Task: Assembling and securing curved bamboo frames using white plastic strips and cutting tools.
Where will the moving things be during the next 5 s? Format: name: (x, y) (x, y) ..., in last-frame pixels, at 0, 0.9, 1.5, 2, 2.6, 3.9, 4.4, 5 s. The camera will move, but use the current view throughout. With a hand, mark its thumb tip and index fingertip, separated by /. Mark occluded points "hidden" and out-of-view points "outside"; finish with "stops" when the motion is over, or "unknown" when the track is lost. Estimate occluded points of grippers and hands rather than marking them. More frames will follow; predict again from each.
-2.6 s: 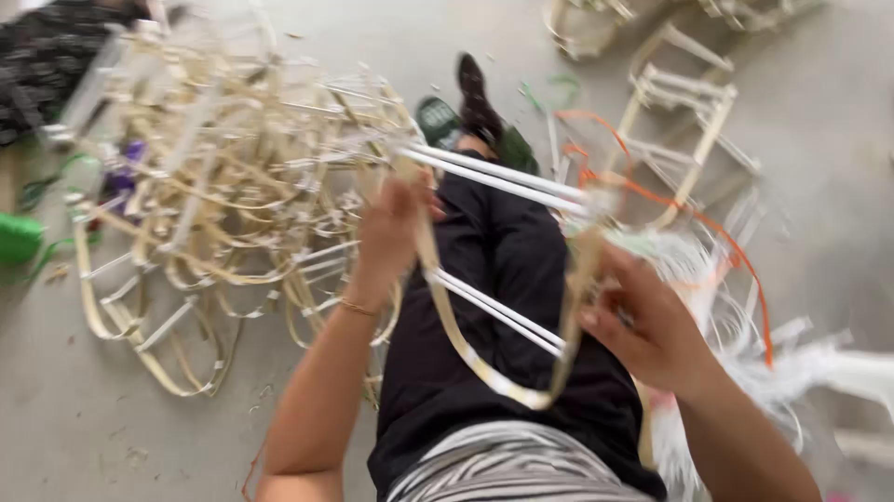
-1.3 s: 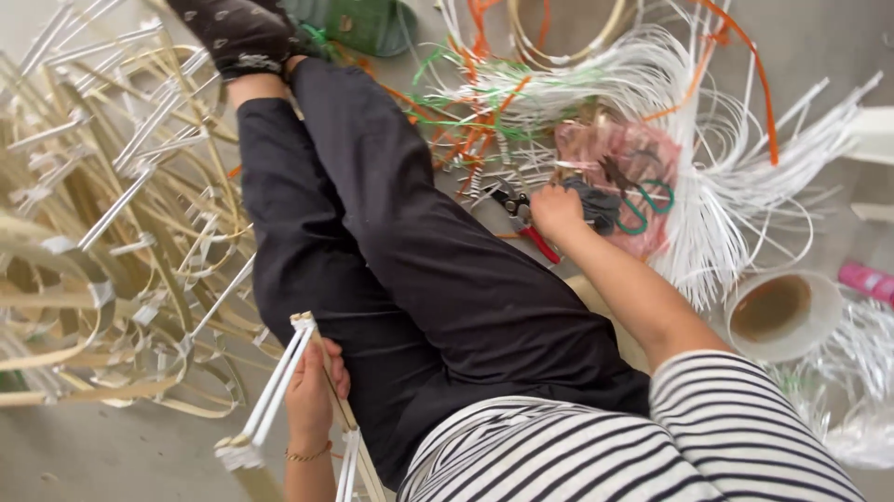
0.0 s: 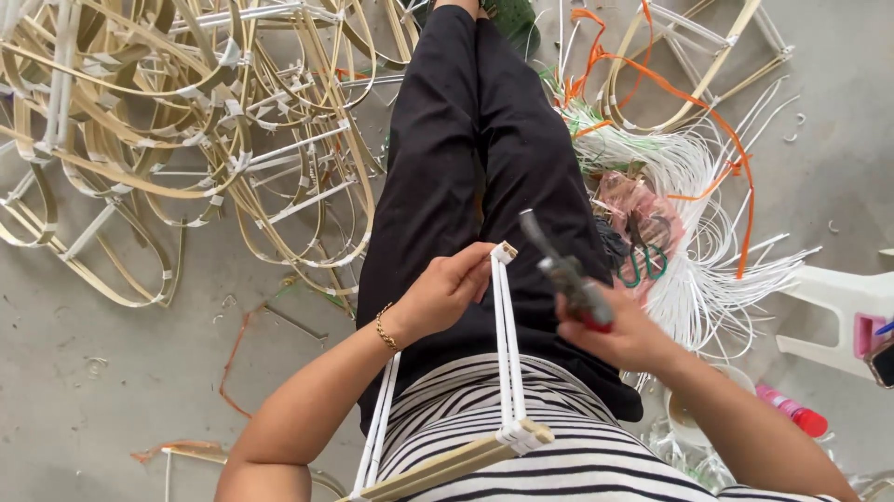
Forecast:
U-shaped bamboo frame with white crossbars: (447, 404) (448, 397) (414, 349) (99, 49) (170, 51) stops
U-shaped bamboo frame with white crossbars: (677, 59) (677, 59) (677, 59) (677, 59) (677, 59) outside (544, 99) (543, 169)
red-handled pruning shears: (570, 282) (546, 290) (576, 246) (631, 245) (615, 270) stops
orange plastic strap: (670, 91) (670, 91) (670, 91) (670, 91) (670, 91) (462, 105) (538, 75) (538, 75)
left hand: (492, 265)/(507, 254) (487, 262)/(502, 259) (403, 209)/(404, 179) (286, 89)/(242, 24) (468, 205)/(447, 161) (533, 461)/(553, 462) (413, 175)/(458, 190) (406, 203)/(435, 228)
right hand: (557, 333)/(560, 315) (573, 340)/(546, 266) (576, 282)/(560, 245) (628, 273)/(643, 263) (599, 216)/(600, 205) outside (480, 292)/(464, 258) (620, 207)/(610, 182)

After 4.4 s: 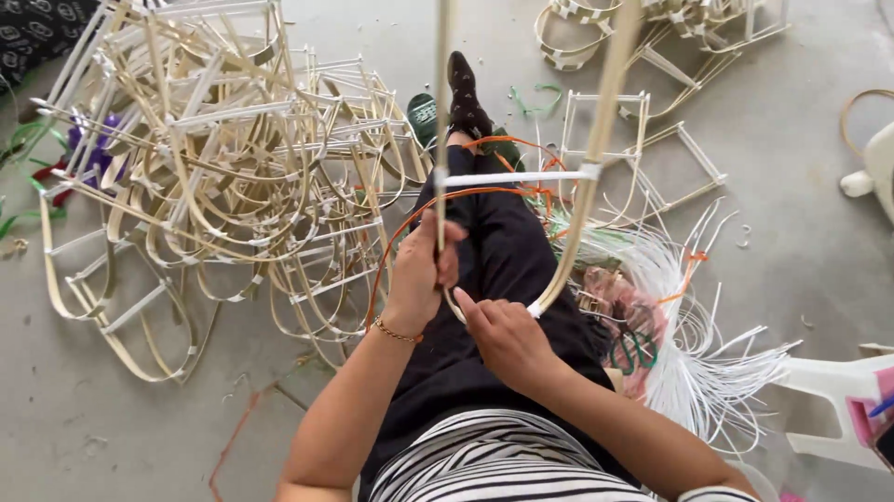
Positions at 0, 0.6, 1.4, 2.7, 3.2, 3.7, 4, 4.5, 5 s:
U-shaped bamboo frame with white crossbars: (520, 167) (522, 221) (483, 255) (553, 257) (544, 253) (487, 243) (486, 240) (467, 224) (481, 203)
left hand: (419, 213)/(455, 228) (409, 249)/(433, 272) (427, 219)/(433, 208) unknown
right hand: (473, 326)/(459, 291) (584, 235)/(575, 219) (533, 329)/(538, 302) (627, 281)/(638, 252) (615, 308)/(631, 268) (602, 317)/(609, 284) (598, 315)/(606, 283) (547, 344)/(565, 291) (553, 331)/(563, 281)

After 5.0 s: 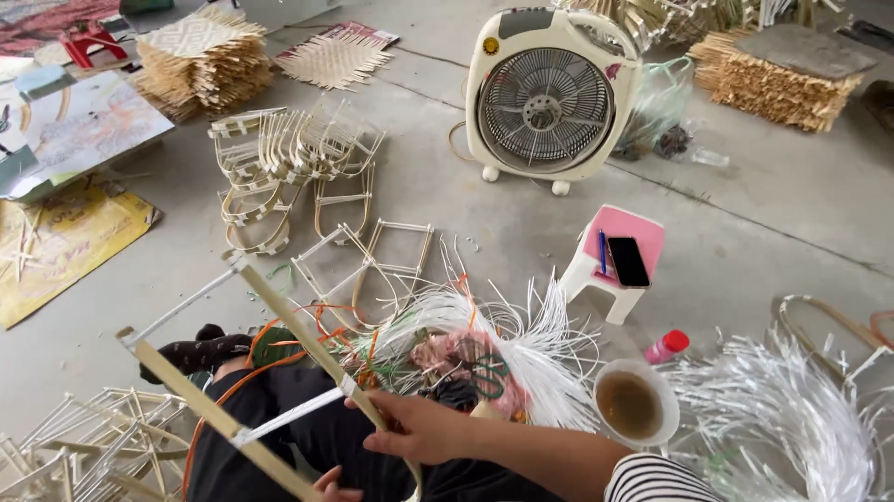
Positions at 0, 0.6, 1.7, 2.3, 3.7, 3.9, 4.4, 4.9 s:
U-shaped bamboo frame with white crossbars: (279, 397) (289, 397) (297, 400) (301, 368) hidden hidden hidden hidden
U-shaped bamboo frame with white crossbars: (339, 275) (339, 275) (339, 275) (339, 275) (339, 275) (339, 275) (370, 255) (337, 252)
left hand: (331, 475)/(337, 464) (350, 475)/(357, 464) (346, 485)/(353, 476) (326, 479)/(320, 459) (277, 453)/(233, 437) (286, 434)/(253, 422) (282, 427)/(261, 416) (291, 438)/(270, 429)
right hand: (371, 444)/(353, 400) (375, 443)/(364, 405) (375, 442)/(361, 401) (392, 407)/(384, 387) (376, 377)/(365, 369) (394, 315)/(388, 310) (418, 287)/(435, 272) (370, 287)/(377, 286)

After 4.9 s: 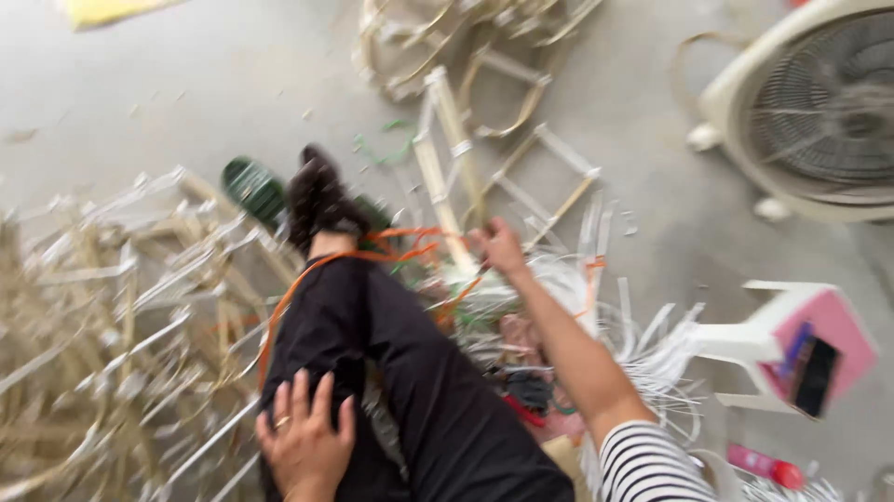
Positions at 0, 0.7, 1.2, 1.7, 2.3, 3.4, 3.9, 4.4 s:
U-shaped bamboo frame with white crossbars: (454, 167) (291, 350) (311, 422) (389, 382) (418, 392) (370, 457) stops
left hand: (345, 398)/(324, 375) (286, 419)/(265, 381) (278, 459)/(271, 433) (326, 491)/(330, 442) (346, 483)/(353, 436) outside/(327, 478) outside/(343, 461) (339, 498)/(360, 452)
right hand: (473, 230)/(480, 229) outside outside/(438, 474) (485, 400)/(488, 396) (494, 412)/(491, 400) outside outside outside

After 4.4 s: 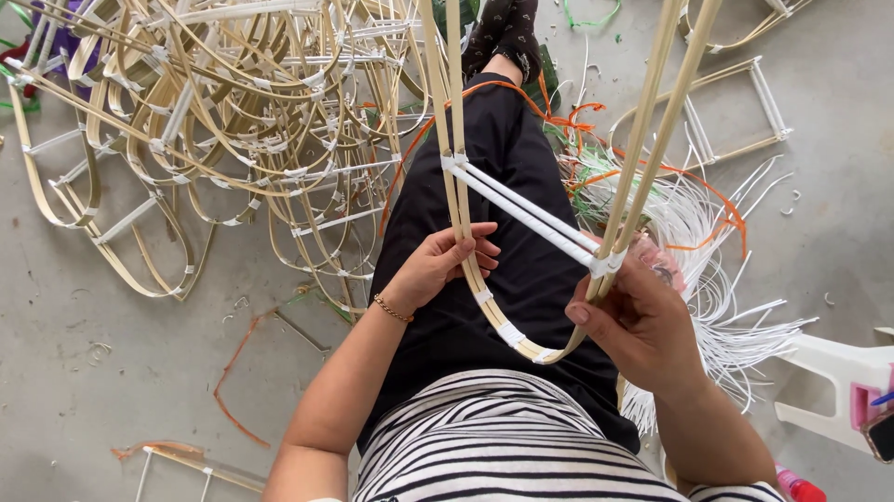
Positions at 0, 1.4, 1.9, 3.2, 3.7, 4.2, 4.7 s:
U-shaped bamboo frame with white crossbars: (538, 195) (570, 223) (505, 125) (526, 123) (536, 127) (549, 122) (521, 142)
dark grey cloth: (602, 297) (602, 297) (604, 275) (615, 208) (525, 218) (532, 198) (577, 172)
left hand: (470, 239)/(493, 227) (507, 299)/(524, 278) (496, 261)/(510, 247) (496, 241)/(509, 217) (504, 247)/(510, 240) (502, 249)/(513, 226) (469, 255)/(471, 256)
right hand: (575, 312)/(581, 288) (625, 158)/(613, 158) (590, 284)/(614, 282) (640, 179)/(593, 183) (511, 214)/(528, 171) (516, 183)/(567, 133) (583, 152)/(548, 154)

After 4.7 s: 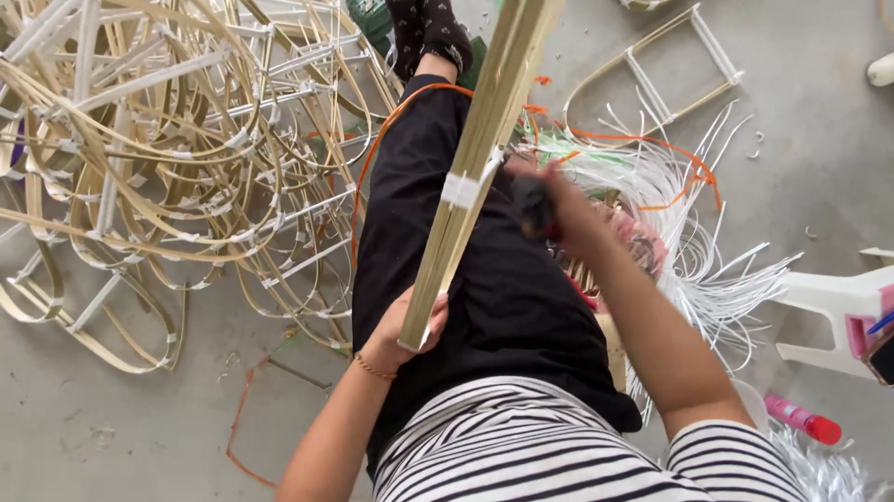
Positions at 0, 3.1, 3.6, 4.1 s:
U-shaped bamboo frame with white crossbars: (472, 174) hidden hidden (424, 202)
dark grey cloth: (531, 202) (550, 163) (484, 241) (481, 240)
right hand: (533, 178)/(501, 181) (513, 171)/(524, 157) (466, 238)/(472, 214) (465, 236)/(466, 243)

